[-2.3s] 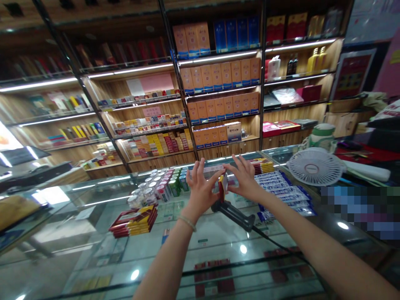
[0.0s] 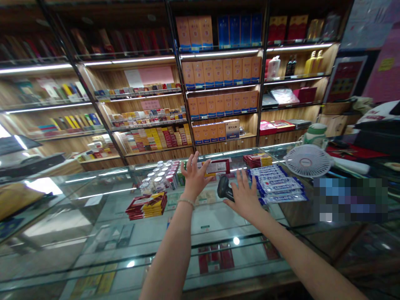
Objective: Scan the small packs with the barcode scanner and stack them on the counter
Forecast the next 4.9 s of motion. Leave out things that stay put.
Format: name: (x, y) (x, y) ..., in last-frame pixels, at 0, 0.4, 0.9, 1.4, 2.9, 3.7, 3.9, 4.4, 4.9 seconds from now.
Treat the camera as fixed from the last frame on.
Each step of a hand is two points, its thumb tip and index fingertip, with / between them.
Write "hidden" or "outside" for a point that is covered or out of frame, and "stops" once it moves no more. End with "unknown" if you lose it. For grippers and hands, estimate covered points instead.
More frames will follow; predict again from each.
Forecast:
black handheld barcode scanner: (230, 192) (231, 190) (237, 181) (237, 180) (228, 192) (235, 198) stops
red and yellow flat pack: (216, 168) (212, 166) (211, 165) (211, 165) (212, 166) (217, 165) (218, 166) (223, 166) (228, 169)
left hand: (212, 177)/(209, 162) (209, 174)/(205, 161) (207, 174)/(203, 160) (208, 173)/(203, 160) (208, 173)/(203, 161) (213, 175)/(208, 160) (215, 176)/(210, 160) (218, 175)/(213, 157) (225, 176)/(225, 160)
right hand: (224, 198)/(232, 185) (228, 194)/(231, 188) (230, 189)/(232, 189) (231, 189)/(231, 185) (226, 198)/(230, 189) (227, 172)/(227, 154) (229, 171)/(228, 156) (233, 172)/(233, 157) (232, 176)/(228, 160)

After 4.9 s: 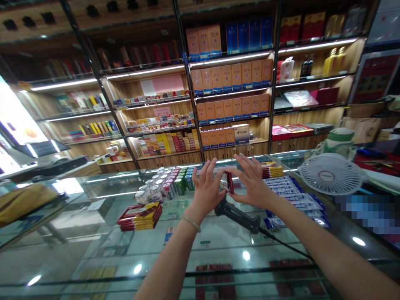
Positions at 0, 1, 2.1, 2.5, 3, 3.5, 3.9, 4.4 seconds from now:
red and yellow flat pack: (227, 182) (227, 182) (225, 177) (221, 170) (183, 182) (144, 203) (137, 210) (141, 214)
left hand: (224, 189)/(224, 171) (233, 192)/(224, 172) (218, 188)/(210, 169) (210, 180)/(203, 161) (172, 195)/(166, 174) (130, 215)/(131, 196) (122, 223)/(125, 204) (128, 228)/(129, 209)
right hand: (231, 190)/(226, 171) (234, 187)/(232, 169) (235, 184)/(237, 168) (232, 179)/(234, 158) (195, 192)/(199, 171) (154, 210)/(163, 192) (143, 218)/(156, 200) (145, 223)/(156, 206)

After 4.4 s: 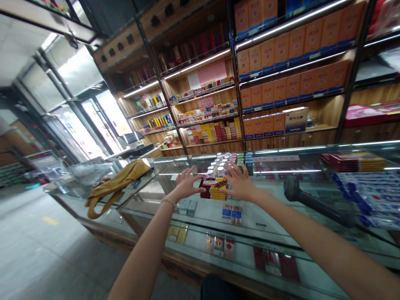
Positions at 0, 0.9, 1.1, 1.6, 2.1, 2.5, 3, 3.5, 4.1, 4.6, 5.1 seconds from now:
red and yellow flat pack: (352, 156) (352, 156) (352, 156) (352, 156) (352, 156) (352, 156) (352, 156) (352, 156) (352, 146) (353, 145) (359, 141)
left hand: (206, 191)/(203, 178) (207, 186)/(204, 167) (212, 180)/(210, 163) (241, 168)/(240, 154) (281, 158)/(275, 147) (306, 148)/(296, 138) (330, 140)/(316, 133) (344, 142)/(324, 134) (353, 154)/(328, 148) (355, 153)/(333, 152) (357, 145)/(331, 145)
right hand: (220, 189)/(224, 178) (224, 188)/(223, 170) (228, 185)/(227, 167) (270, 176)/(266, 158) (312, 166)/(308, 149) (340, 152)/(337, 138) (355, 143)/(356, 130) (361, 147)/(369, 132) (366, 153)/(378, 142) (365, 151)/(374, 145) (373, 143)/(376, 142)

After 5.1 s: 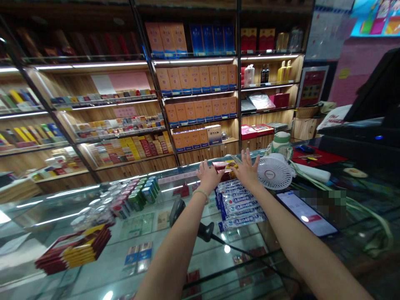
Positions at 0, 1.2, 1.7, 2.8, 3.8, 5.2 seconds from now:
red and yellow flat pack: (226, 166) (185, 171) (187, 176) (175, 188) (185, 189) (175, 187)
left hand: (224, 169)/(214, 169) (174, 184)/(172, 179) (173, 188)/(171, 180) (179, 191)/(171, 178) (191, 200)/(174, 175) (173, 195)/(169, 180)
right hand: (232, 166)/(235, 164) (198, 173)/(202, 171) (197, 179)/(198, 179) (185, 193)/(179, 191) (194, 194)/(194, 176) (181, 208)/(186, 185)

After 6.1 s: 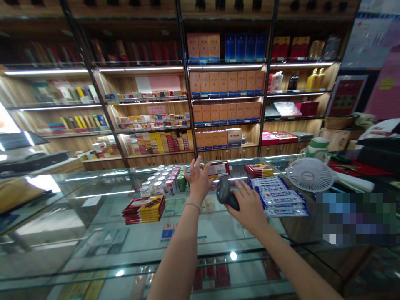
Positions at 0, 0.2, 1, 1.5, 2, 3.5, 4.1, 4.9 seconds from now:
black handheld barcode scanner: (229, 197) (234, 192) (227, 198) (226, 204) (233, 212) stops
red and yellow flat pack: (217, 169) (214, 168) (213, 167) (214, 168) (216, 168) (232, 170) (232, 173) (231, 168)
left hand: (213, 179)/(210, 164) (211, 179)/(208, 163) (210, 178)/(207, 162) (210, 177)/(207, 162) (212, 178)/(208, 163) (233, 176)/(229, 171) (229, 174)/(228, 177) (222, 172)/(211, 156)
right hand: (228, 203)/(231, 195) (230, 200)/(233, 189) (224, 205)/(229, 196) (222, 213)/(229, 201) (229, 185)/(229, 174) (232, 177)/(235, 164) (229, 179)/(230, 166) (237, 174)/(240, 161)

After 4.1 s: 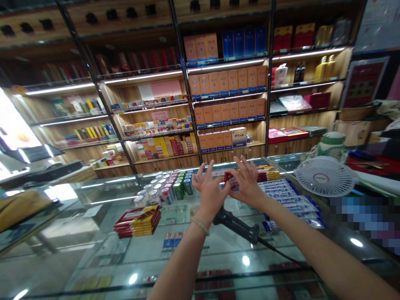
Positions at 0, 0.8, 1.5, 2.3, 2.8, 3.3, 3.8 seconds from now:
red and yellow flat pack: (229, 180) (230, 174) (229, 171) (163, 199) (120, 211) (118, 223) (120, 227)
left hand: (226, 181)/(226, 184) (220, 178)/(207, 162) (216, 182)/(212, 164) (162, 206)/(159, 184) (124, 220)/(128, 198) (118, 232)/(125, 210) (119, 235)/(127, 214)
right hand: (227, 187)/(227, 172) (237, 180)/(240, 165) (236, 177)/(237, 163) (186, 202)/(190, 181) (146, 213)/(157, 195) (137, 228)/(151, 207) (138, 231)/(150, 212)

